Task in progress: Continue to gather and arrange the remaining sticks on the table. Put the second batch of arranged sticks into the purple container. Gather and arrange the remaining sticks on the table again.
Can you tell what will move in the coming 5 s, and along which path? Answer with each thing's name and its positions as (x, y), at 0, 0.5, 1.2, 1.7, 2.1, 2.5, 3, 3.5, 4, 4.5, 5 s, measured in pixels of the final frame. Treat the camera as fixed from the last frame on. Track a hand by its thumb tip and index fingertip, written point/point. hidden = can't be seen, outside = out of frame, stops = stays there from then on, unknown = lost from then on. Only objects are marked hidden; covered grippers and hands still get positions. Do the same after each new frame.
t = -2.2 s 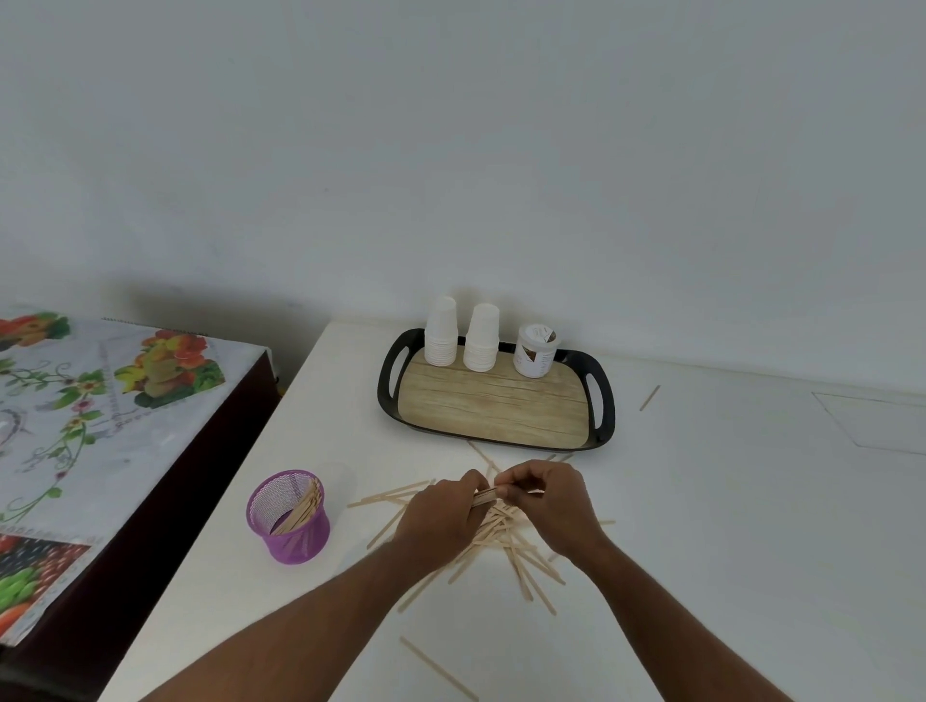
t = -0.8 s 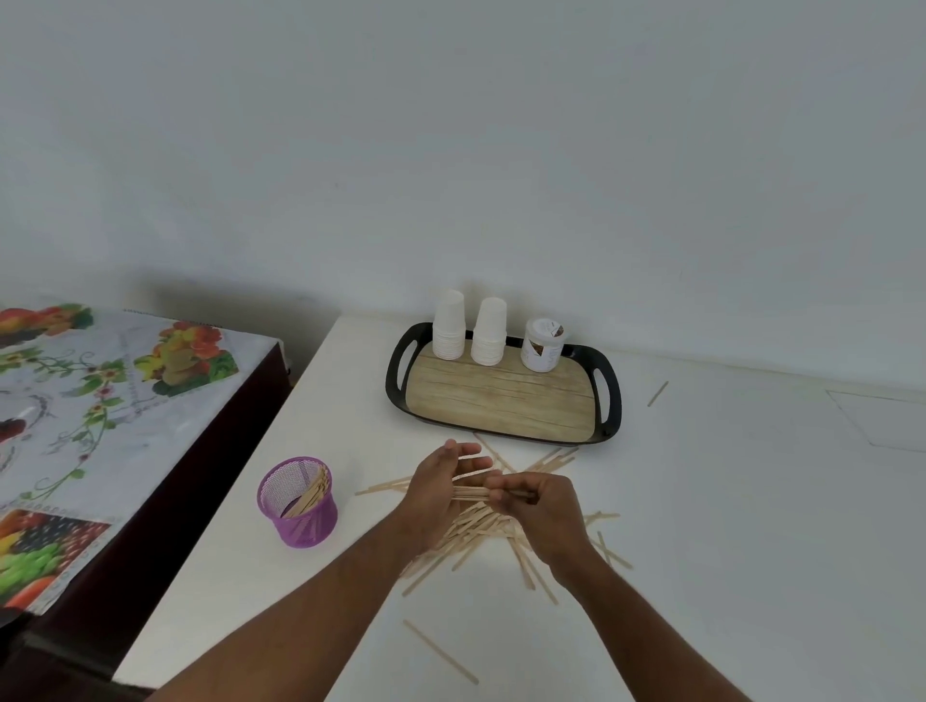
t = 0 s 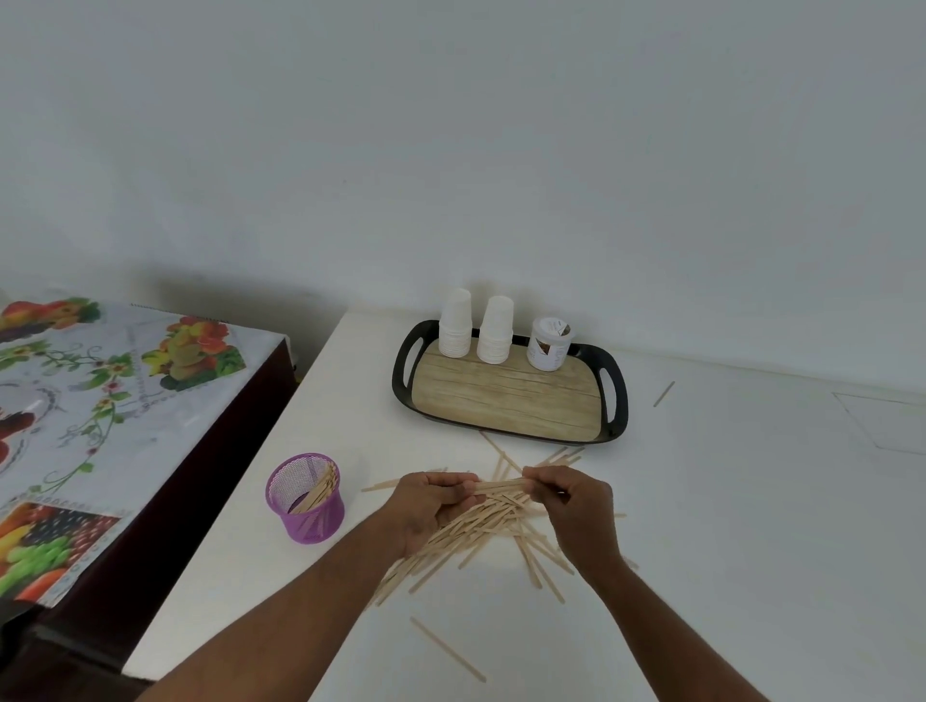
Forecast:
small bundle of wooden sticks: (498, 486) (499, 472) (490, 477) (477, 467) (444, 448) (312, 480) (311, 494) stops
loose pile of wooden sticks: (482, 522) (482, 522) (482, 522) (482, 522) (482, 522) (482, 522) (482, 522) (456, 530) (460, 528) (464, 537) (468, 531)
left hand: (472, 492)/(477, 487) (472, 478)/(477, 473) (465, 477)/(471, 473) (451, 462)/(456, 455) (411, 522)/(413, 492) (416, 551)/(403, 508) (414, 548)/(403, 507) (413, 544)/(391, 488) (413, 546)/(393, 488) (415, 547)/(405, 494) (414, 549)/(408, 497)
right hand: (526, 489)/(526, 471) (540, 453)/(550, 435) (506, 488)/(499, 465) (491, 470)/(495, 459) (465, 447)/(467, 438) (328, 451)/(320, 441) (330, 440)/(329, 425) (439, 504)/(429, 480) (488, 491)/(494, 461) (489, 478)/(496, 452) (540, 495)/(539, 474)

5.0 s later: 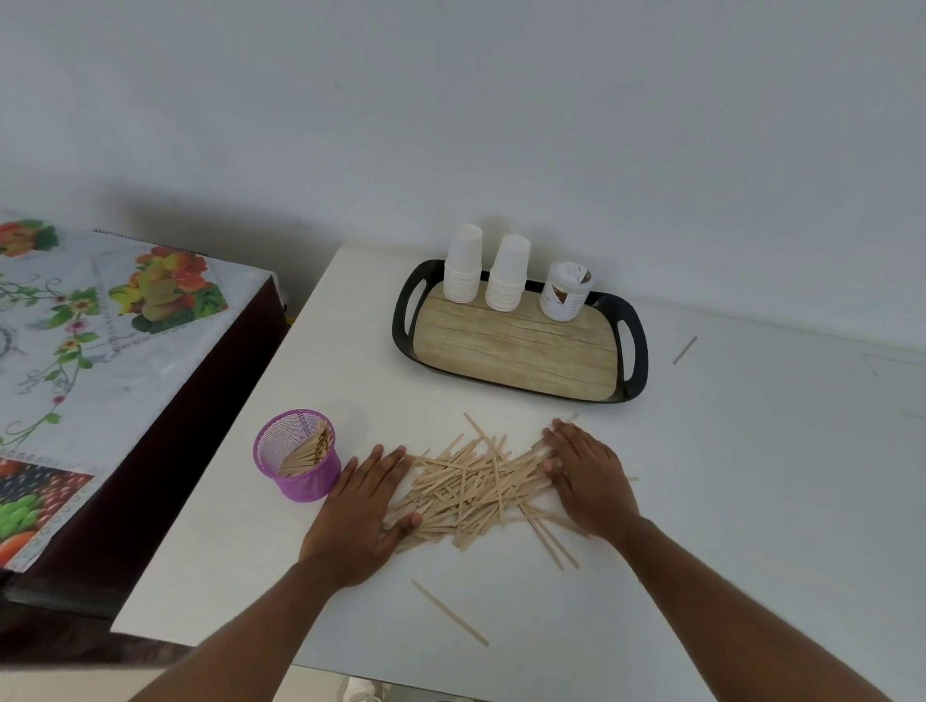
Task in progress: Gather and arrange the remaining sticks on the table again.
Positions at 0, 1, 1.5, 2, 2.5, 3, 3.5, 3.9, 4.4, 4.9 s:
thick bundle of wooden sticks: hidden hidden hidden hidden hidden (463, 479) (481, 466) (489, 439) (479, 425) (456, 441)
loose pile of wooden sticks: (472, 489) (476, 498) (469, 496) (442, 502) (425, 509) (427, 520) (434, 526) (438, 517) stops
single wooden stick: (450, 612) (502, 576) hidden hidden hidden hidden hidden hidden hidden hidden
left hand: (416, 511)/(409, 456) (477, 564)/(443, 466) (458, 523)/(421, 449) (446, 580)/(412, 461) (446, 544)/(410, 460) (439, 537)/(409, 461) (438, 537)/(408, 459) (438, 533)/(406, 456) (497, 451)/(449, 436) (472, 431)/(480, 433)
right hand: (551, 458)/(549, 434) (496, 498)/(523, 450) (472, 532)/(516, 454) (463, 534)/(450, 426) (469, 502)/(449, 460) (469, 481)/(461, 469) (492, 460)/(477, 453) (515, 452)/(504, 461) (499, 440)/(495, 450) (479, 458)/(470, 444)

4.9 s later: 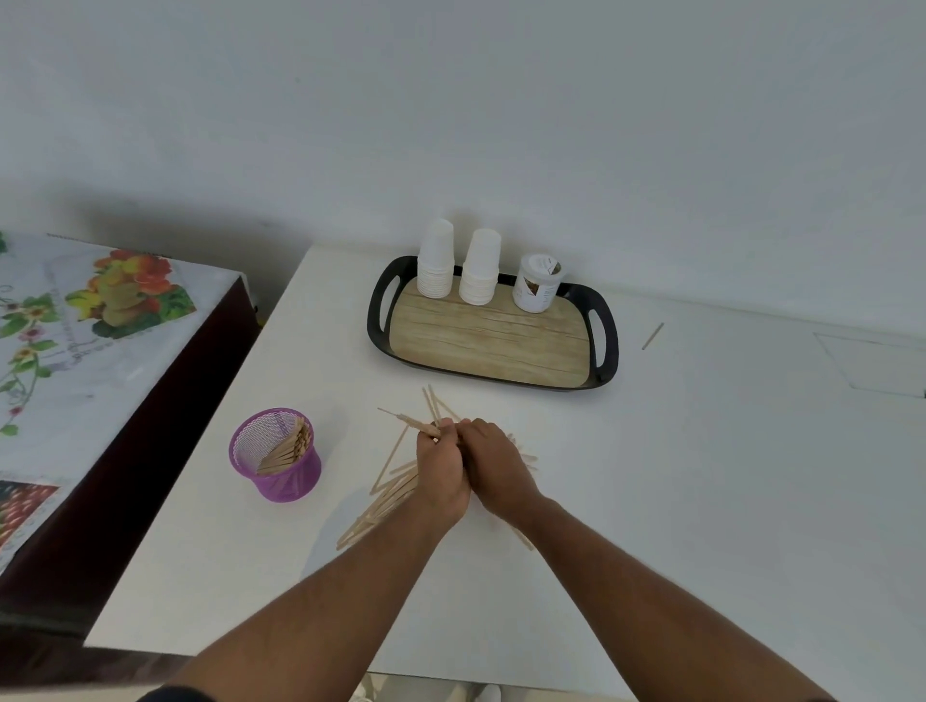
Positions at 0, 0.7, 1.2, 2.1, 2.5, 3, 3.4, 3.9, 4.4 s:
thick bundle of wooden sticks: (435, 433) (437, 433) (432, 409) (438, 424) (452, 430) (475, 407) (474, 394) (488, 389) (486, 404)
left hand: (451, 422)/(459, 423) (421, 416)/(424, 412) (422, 391)/(427, 385) (442, 411)/(453, 409) (429, 407)/(433, 399) (477, 376)/(481, 381) (487, 382)/(486, 358) (515, 386)/(522, 413) (503, 410)/(484, 452)
right hand: (459, 449)/(450, 435) (479, 459)/(477, 433) (507, 455)/(503, 455) (454, 433)/(448, 423) (528, 420)/(515, 420) (518, 415)/(481, 405) (521, 398)/(465, 391) (545, 391)/(478, 391) (502, 295)/(487, 267)

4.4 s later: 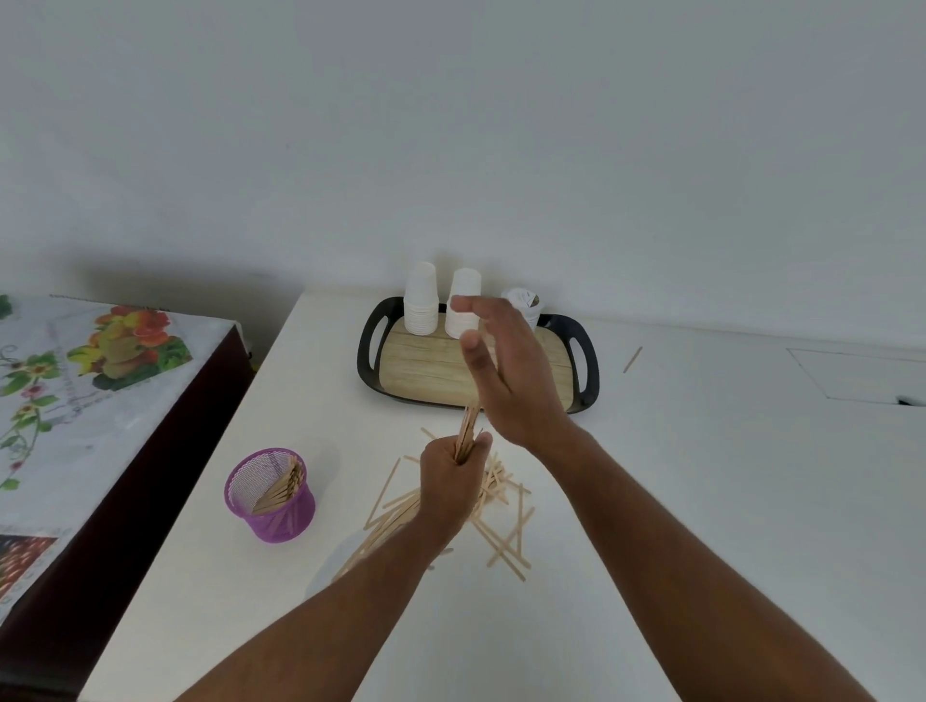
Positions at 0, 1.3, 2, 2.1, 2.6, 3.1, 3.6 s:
thick bundle of wooden sticks: (467, 431) (465, 449) (468, 468) (465, 473) (464, 488) (463, 479) (477, 458)
left hand: (487, 437)/(469, 478) (489, 446)/(462, 419) (489, 475)/(429, 398) (484, 477)/(428, 400) (482, 500)/(457, 430) (462, 489)/(445, 468) (398, 450)/(417, 449)
right hand: (472, 329)/(459, 305) (491, 383)/(469, 395) (465, 472)/(458, 469) (461, 478)/(453, 474) (480, 483)/(478, 475) (507, 475)/(510, 469) (512, 482)/(515, 475)

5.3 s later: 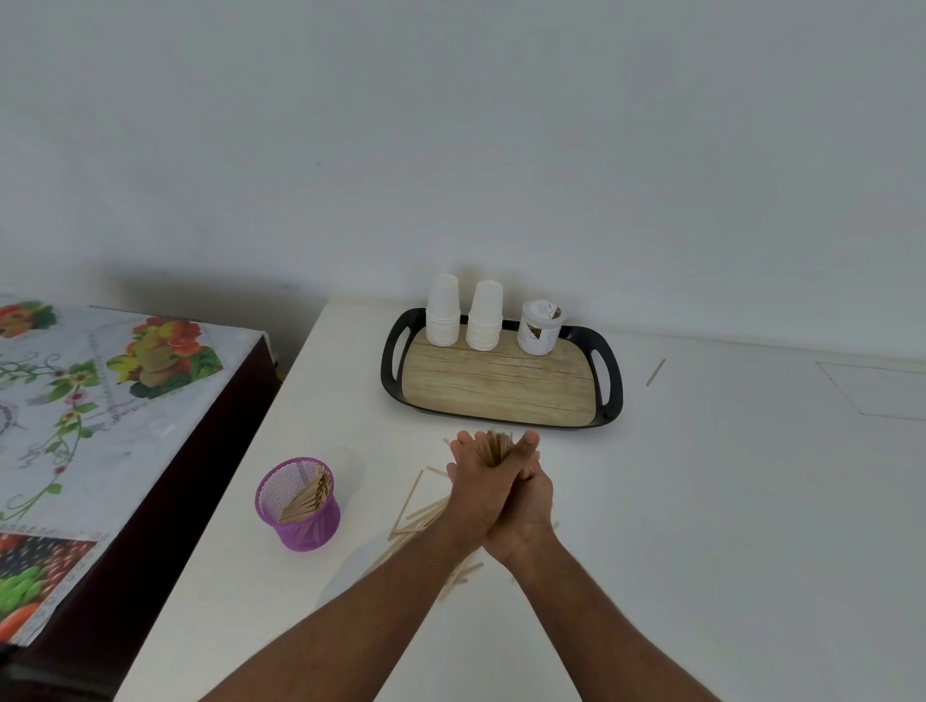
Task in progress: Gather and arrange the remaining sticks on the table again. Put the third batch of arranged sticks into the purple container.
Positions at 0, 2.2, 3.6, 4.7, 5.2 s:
thick bundle of wooden sticks: (496, 449) (487, 478) (389, 451) (301, 494) (301, 494)
left hand: (483, 426)/(486, 425) (489, 478)/(466, 493) (431, 555)/(405, 491) (433, 552)/(409, 500) (430, 550)/(406, 489)
right hand: (525, 443)/(469, 437) (501, 474)/(499, 461) (419, 441)/(411, 427) (321, 443)/(326, 419) (459, 491)/(468, 455)

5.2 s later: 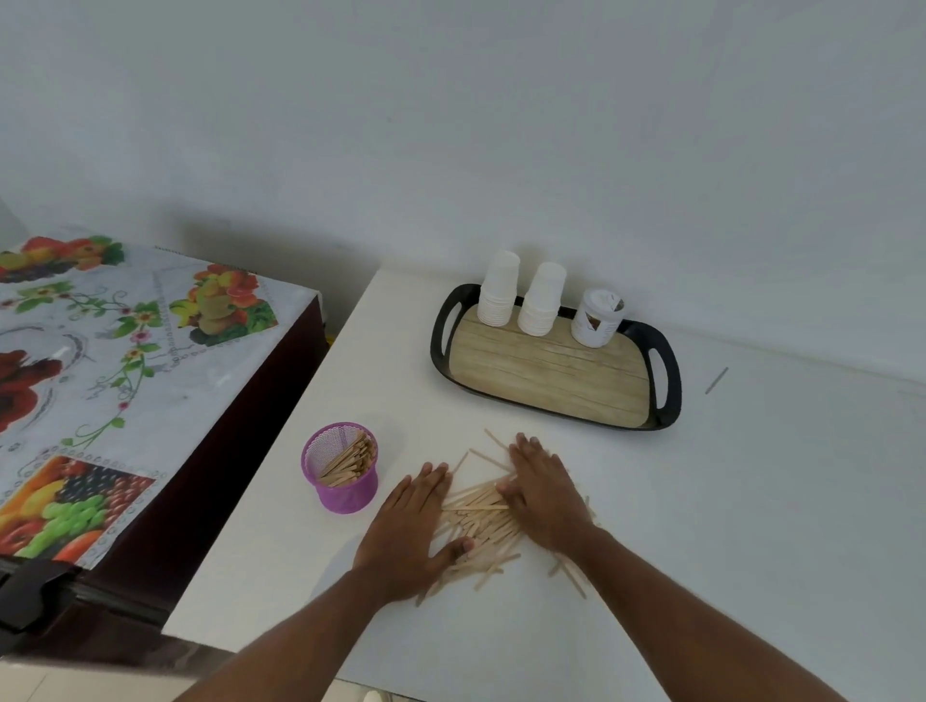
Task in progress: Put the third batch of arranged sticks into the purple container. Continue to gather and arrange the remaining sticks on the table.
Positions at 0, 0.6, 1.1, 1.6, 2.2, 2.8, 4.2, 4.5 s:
loose pile of wooden sticks: (485, 522) (512, 510) (515, 509) (515, 509) (515, 509) (498, 512) (490, 512) (482, 514)
single wooden stick: (716, 381) (716, 381) (716, 381) (725, 378) (602, 475) (571, 468) hidden hidden
left hand: (469, 534)/(448, 469) (527, 518)/(507, 469) (544, 506)/(532, 460) (542, 507)/(531, 463) (542, 503)/(531, 462) (471, 493)/(445, 451) (480, 539)/(451, 471) (479, 541)/(449, 473)
right hand: (501, 478)/(512, 442) (560, 486)/(550, 472) (688, 448)/(703, 423) (689, 405)/(709, 390) (606, 555)/(601, 507) (539, 506)/(581, 477) (530, 541)/(496, 463) (511, 516)/(475, 476)

